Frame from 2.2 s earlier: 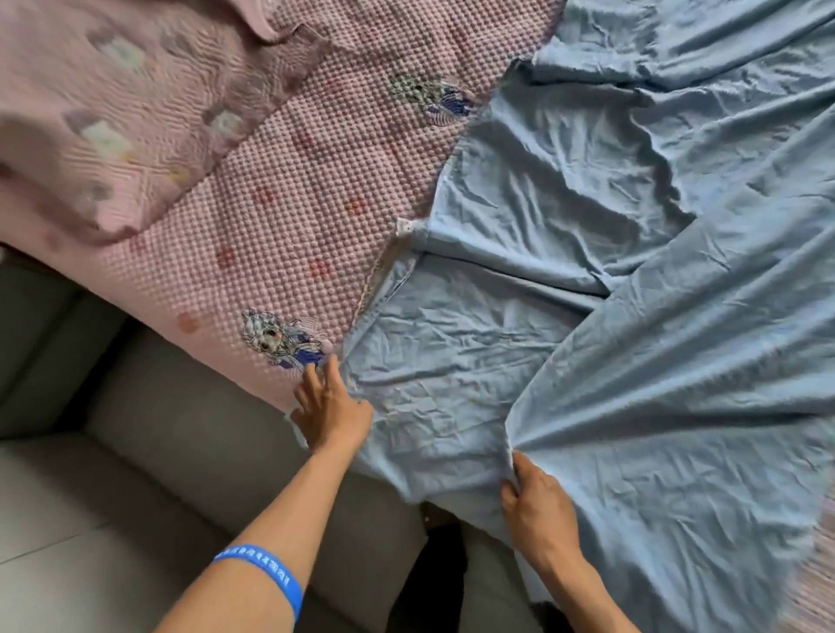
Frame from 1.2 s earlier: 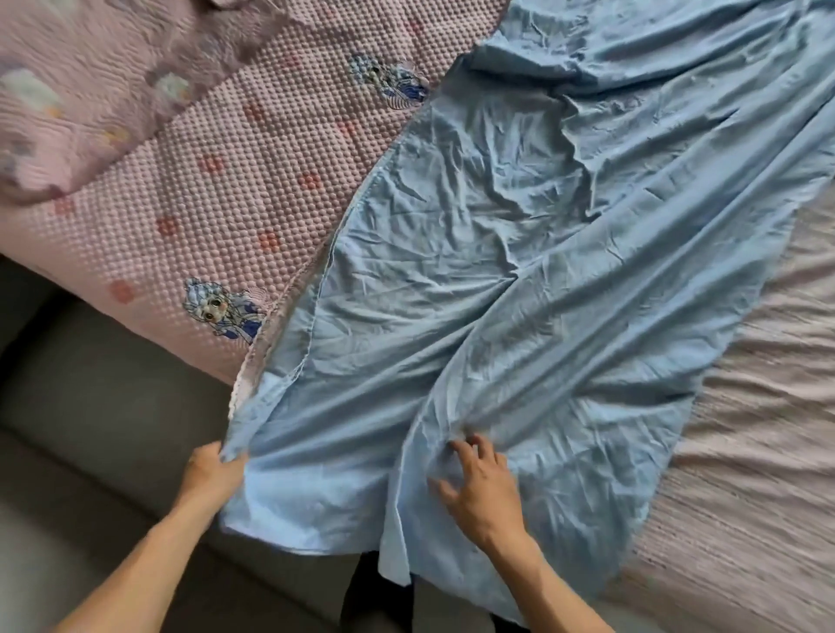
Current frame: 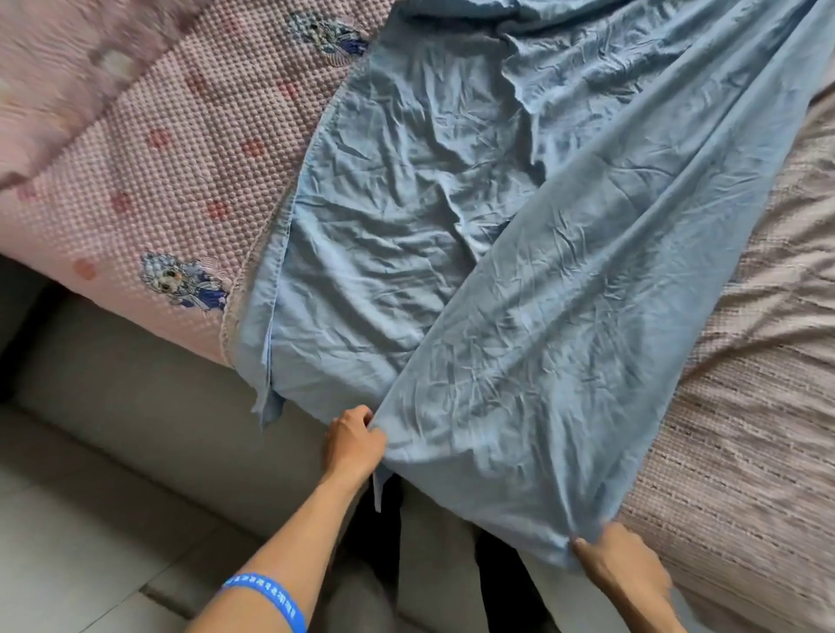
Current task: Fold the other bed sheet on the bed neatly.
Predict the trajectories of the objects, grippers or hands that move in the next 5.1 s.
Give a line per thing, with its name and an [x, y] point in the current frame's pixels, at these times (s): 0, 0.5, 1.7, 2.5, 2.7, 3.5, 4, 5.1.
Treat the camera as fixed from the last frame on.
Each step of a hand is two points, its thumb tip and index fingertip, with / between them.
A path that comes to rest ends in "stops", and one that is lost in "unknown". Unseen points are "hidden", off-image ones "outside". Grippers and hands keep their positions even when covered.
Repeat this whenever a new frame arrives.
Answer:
light blue bed sheet: [548, 215] [524, 217] [521, 196] [498, 229] [496, 238] [475, 187] [453, 78] [453, 78]
left hand: [371, 426]/[371, 429] [267, 386]/[222, 354] [285, 368]/[269, 386] [232, 428]/[217, 436] [238, 386]/[234, 385] [190, 358]/[186, 350] [261, 304]/[204, 250] unknown
right hand: [567, 528]/[589, 539] [337, 348]/[326, 329] [360, 192]/[378, 214] [292, 197]/[312, 218] [286, 203]/[310, 227] [256, 203]/[274, 222] [335, 197]/[344, 181] unknown

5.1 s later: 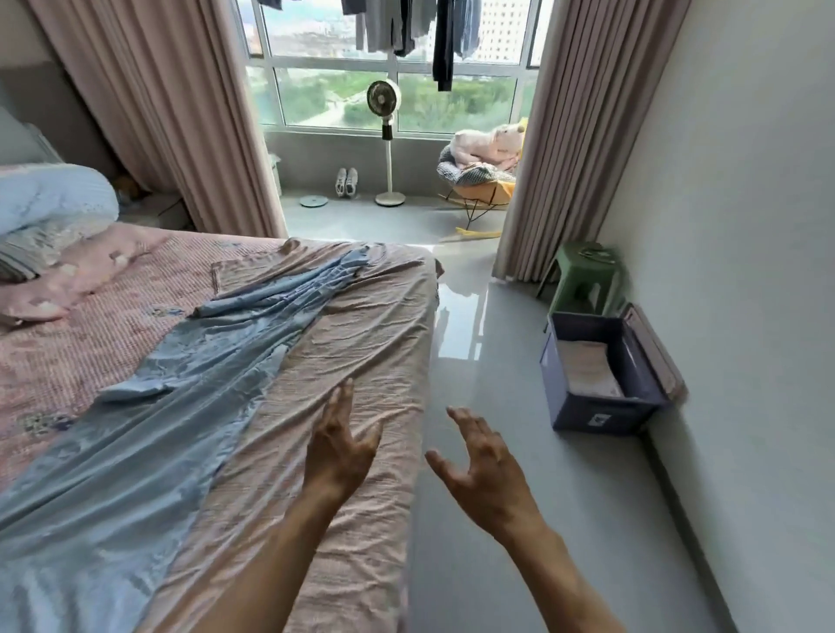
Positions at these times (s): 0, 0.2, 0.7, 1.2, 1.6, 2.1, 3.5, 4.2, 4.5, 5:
beige woven blanket with lace trim: [326, 405] [326, 405] [326, 405] [326, 405] [326, 405] [326, 405] [326, 405] [326, 405] [339, 273] [362, 277]
left hand: [381, 423]/[347, 377] [459, 386]/[424, 346] [458, 265]/[423, 241] [447, 197]/[424, 181] [416, 179]/[395, 169] [378, 154]/[361, 145] [266, 229]/[262, 238] [264, 250]/[260, 255] [270, 230]/[267, 236] [288, 230]/[287, 237]
right hand: [427, 448]/[449, 397] [502, 403]/[513, 365] [485, 254]/[494, 227] [465, 185]/[462, 169] [430, 164]/[422, 153] [390, 142]/[379, 136] [252, 223]/[239, 228] [245, 251]/[246, 253] [254, 229]/[253, 234] [270, 231]/[270, 237]

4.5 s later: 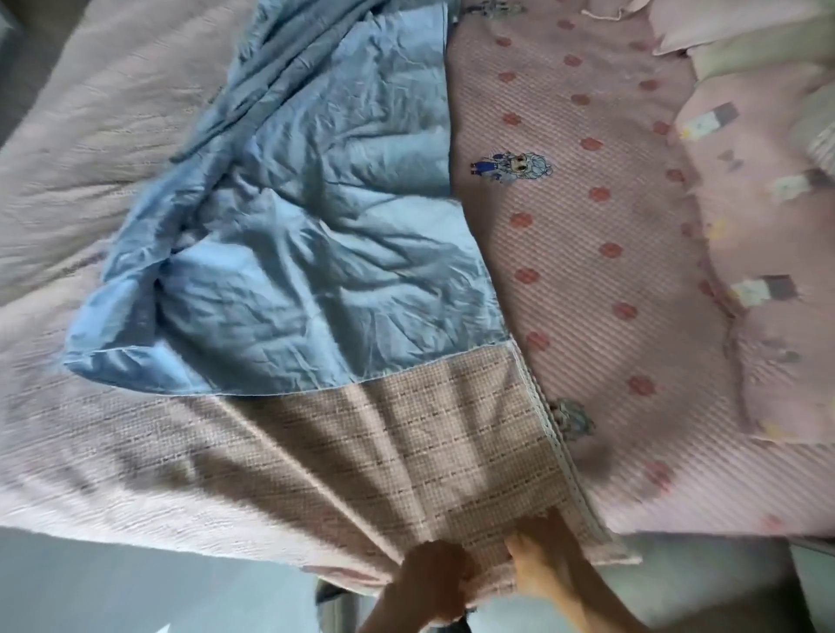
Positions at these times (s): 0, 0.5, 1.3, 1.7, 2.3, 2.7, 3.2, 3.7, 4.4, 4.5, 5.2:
light blue bed sheet: [313, 196] [313, 196] [327, 202] [313, 196] [319, 213] [303, 220] [301, 220] [331, 231] [345, 254] [350, 250] [347, 240]
beige woven blanket with lace trim: [117, 222] [97, 285] [120, 266] stops
left hand: [455, 585]/[466, 567] [352, 542]/[360, 514] [168, 375]/[166, 380] [112, 427]/[106, 440] [109, 399]/[101, 358] [94, 365]/[96, 389] [178, 416]/[171, 413] [230, 435]/[233, 428] [353, 444]/[383, 416] [360, 454]/[382, 418] [178, 472]/[198, 434]
right hand: [517, 573]/[516, 553] [429, 536]/[423, 505] [312, 378]/[321, 387] [285, 432]/[276, 455] [266, 388]/[273, 379] [182, 310]/[162, 330] [345, 339]/[355, 339] [373, 337]/[355, 342] [497, 421]/[511, 427] [510, 435]/[527, 435] [402, 360]/[382, 369]

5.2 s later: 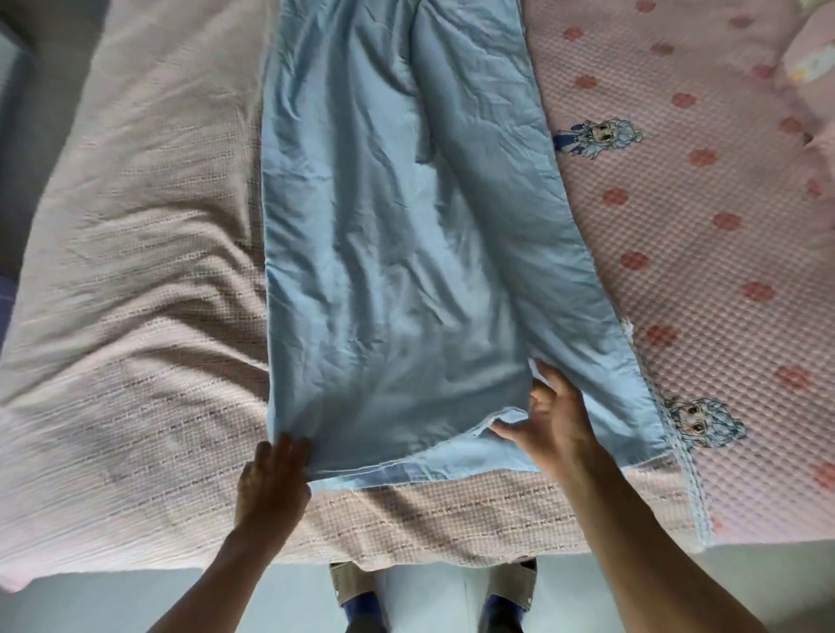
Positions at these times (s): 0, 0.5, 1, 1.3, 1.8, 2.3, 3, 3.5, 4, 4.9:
light blue bed sheet: [424, 235] [418, 239] [418, 239] [435, 250] [439, 266] [430, 267] [398, 204] [356, 181] [383, 370] [403, 165]
left hand: [288, 509]/[301, 466] [323, 511]/[322, 452] [293, 513]/[311, 485] [330, 477]/[337, 479] [318, 483]/[313, 452] [304, 483]/[311, 454] [248, 472]/[247, 484] outside/[117, 626] outside [238, 244]/[247, 246]
right hand: [522, 368]/[498, 379] [476, 376]/[472, 380] [626, 392]/[633, 403] [667, 436]/[670, 434] [607, 423]/[639, 431] [573, 426]/[578, 427] [615, 407]/[613, 412] [771, 616]/outside outside [583, 219]/[569, 224]

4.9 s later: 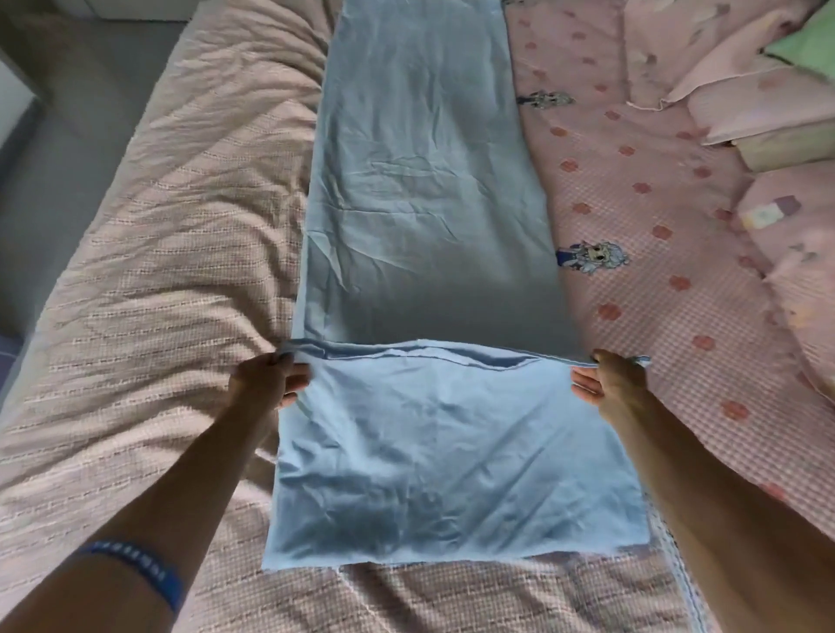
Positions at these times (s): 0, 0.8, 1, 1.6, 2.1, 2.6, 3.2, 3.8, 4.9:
light blue bed sheet: [437, 287] [442, 316] [442, 314] [444, 314] [450, 373] [424, 313] [424, 341] [416, 339] [423, 348]
left hand: [292, 355]/[301, 358] [360, 474]/[345, 443] [349, 500]/[327, 466] [320, 526]/[318, 535] outside [261, 435]/[254, 445] [287, 362]/[283, 365] [298, 488]/[288, 502] [311, 579]/[315, 569]
right hand: [593, 354]/[581, 357] [527, 450]/[533, 420] [561, 497]/[566, 452] [616, 515]/[595, 498] outside [641, 397]/[630, 402] [555, 350]/[560, 361] [530, 436]/[531, 400] [624, 563]/[609, 553]

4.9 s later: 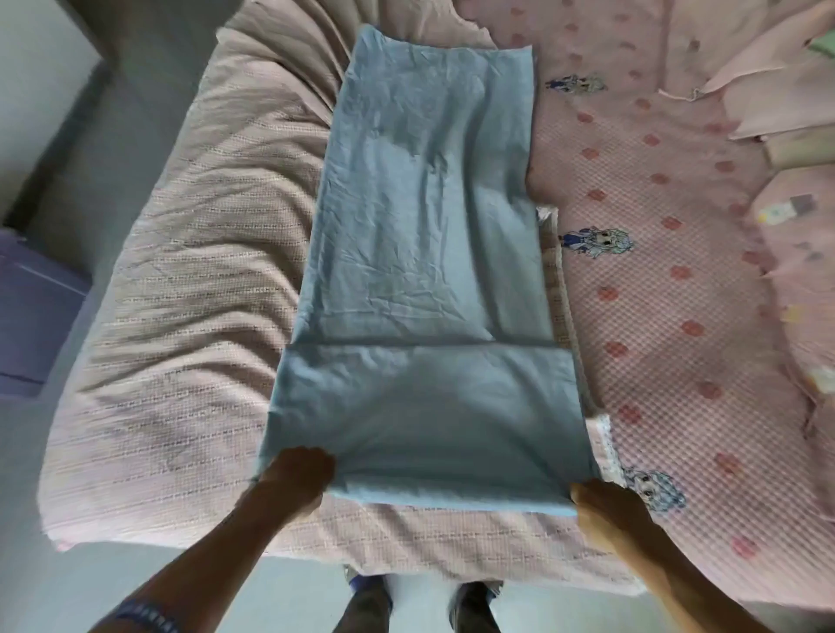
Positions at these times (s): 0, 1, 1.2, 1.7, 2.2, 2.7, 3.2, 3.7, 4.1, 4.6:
light blue bed sheet: [431, 307] [420, 293] [418, 302] [410, 310] [415, 308] [412, 309] [415, 304] [417, 312] [435, 447] [438, 372]
left hand: [318, 484]/[322, 479] [297, 272]/[288, 263] [319, 330]/[294, 306] [314, 413]/[294, 418] [297, 409]/[281, 413] [362, 449]/[362, 394] [342, 412]/[354, 388] [321, 425]/[337, 419] [292, 572]/[300, 569] [320, 329]/[319, 327]
right hand: [586, 505]/[575, 499] [534, 255]/[543, 252] [506, 321]/[520, 299] [518, 386]/[535, 390] [566, 402]/[567, 415] [577, 414]/[572, 413] [528, 412]/[515, 372] [555, 436]/[536, 423] [621, 598]/[610, 584] [569, 336]/[560, 328]

